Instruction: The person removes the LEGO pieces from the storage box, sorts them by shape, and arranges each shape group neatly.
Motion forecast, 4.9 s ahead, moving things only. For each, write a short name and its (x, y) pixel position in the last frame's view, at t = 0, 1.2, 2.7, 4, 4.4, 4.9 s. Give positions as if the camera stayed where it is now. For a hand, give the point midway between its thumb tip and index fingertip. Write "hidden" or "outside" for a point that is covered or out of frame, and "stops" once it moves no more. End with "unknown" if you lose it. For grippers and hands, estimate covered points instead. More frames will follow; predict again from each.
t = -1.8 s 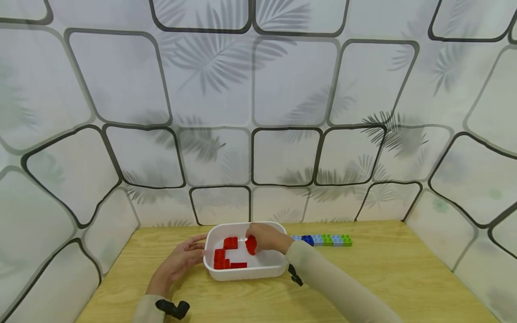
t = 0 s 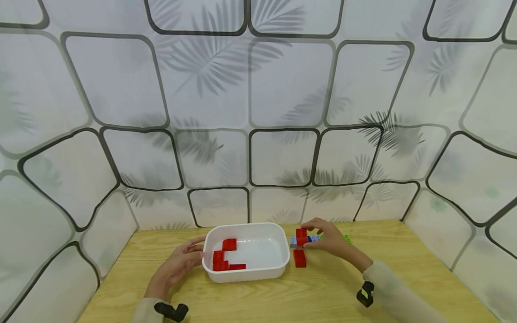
red sloped LEGO brick: (301, 237) (313, 257) stops
right hand: (301, 236) (312, 256) (310, 256) (307, 247) (284, 235) (245, 242)

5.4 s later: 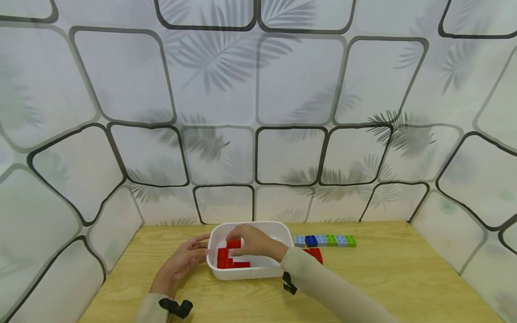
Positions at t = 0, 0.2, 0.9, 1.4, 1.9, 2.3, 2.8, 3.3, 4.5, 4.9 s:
red sloped LEGO brick: (225, 264) (225, 264) (224, 263) (226, 262) (236, 247) (254, 235) (291, 230) (326, 241) (329, 255) (328, 255)
right hand: (229, 247) (225, 254) (227, 262) (228, 261) (239, 247) (256, 236) (293, 232) (327, 243) (326, 256) (327, 258)

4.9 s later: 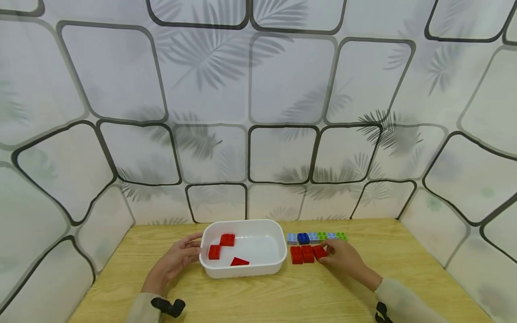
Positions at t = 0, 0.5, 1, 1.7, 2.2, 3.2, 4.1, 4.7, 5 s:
red sloped LEGO brick: (227, 240) (227, 240) (227, 240) (227, 240) (227, 240) (227, 240) (234, 245) (239, 250) (241, 250)
right hand: (319, 255) (318, 254) (317, 251) (300, 235) (258, 229) (227, 242) (235, 246) (238, 253) (240, 253)

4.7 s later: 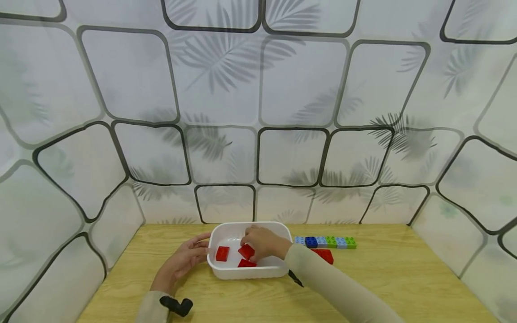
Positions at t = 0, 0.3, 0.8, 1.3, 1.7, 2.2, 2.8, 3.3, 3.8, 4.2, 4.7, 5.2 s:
red sloped LEGO brick: (246, 251) (248, 252) (251, 250) (255, 247) (265, 240) (289, 234) (324, 240) (339, 249) (340, 255) stops
right hand: (246, 254) (247, 254) (251, 254) (254, 249) (265, 242) (287, 236) (323, 242) (338, 250) (339, 256) stops

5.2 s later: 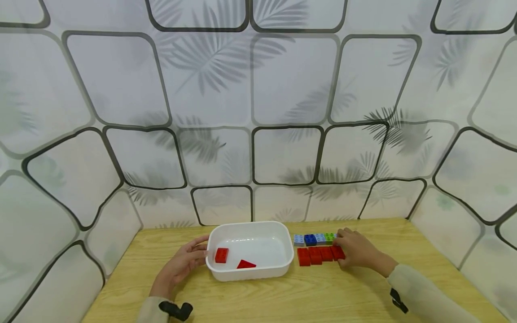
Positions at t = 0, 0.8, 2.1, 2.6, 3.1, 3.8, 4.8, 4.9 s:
right hand: (336, 253) (330, 249) (242, 237) (226, 246) (222, 253) stops

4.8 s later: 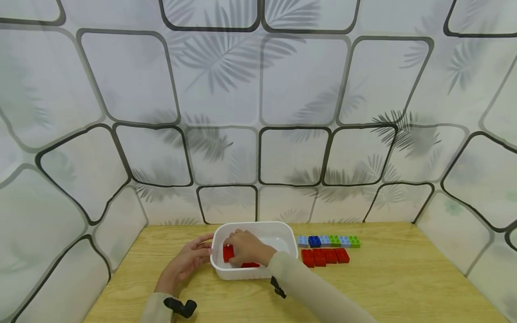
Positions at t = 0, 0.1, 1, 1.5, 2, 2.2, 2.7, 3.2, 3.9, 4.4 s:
red sloped LEGO brick: (229, 253) (229, 252) (262, 237) (305, 231) (343, 238) (352, 242) (356, 250) (354, 254) stops
right hand: (227, 255) (227, 254) (261, 237) (302, 233) (340, 239) (348, 243) (351, 252) (351, 254) stops

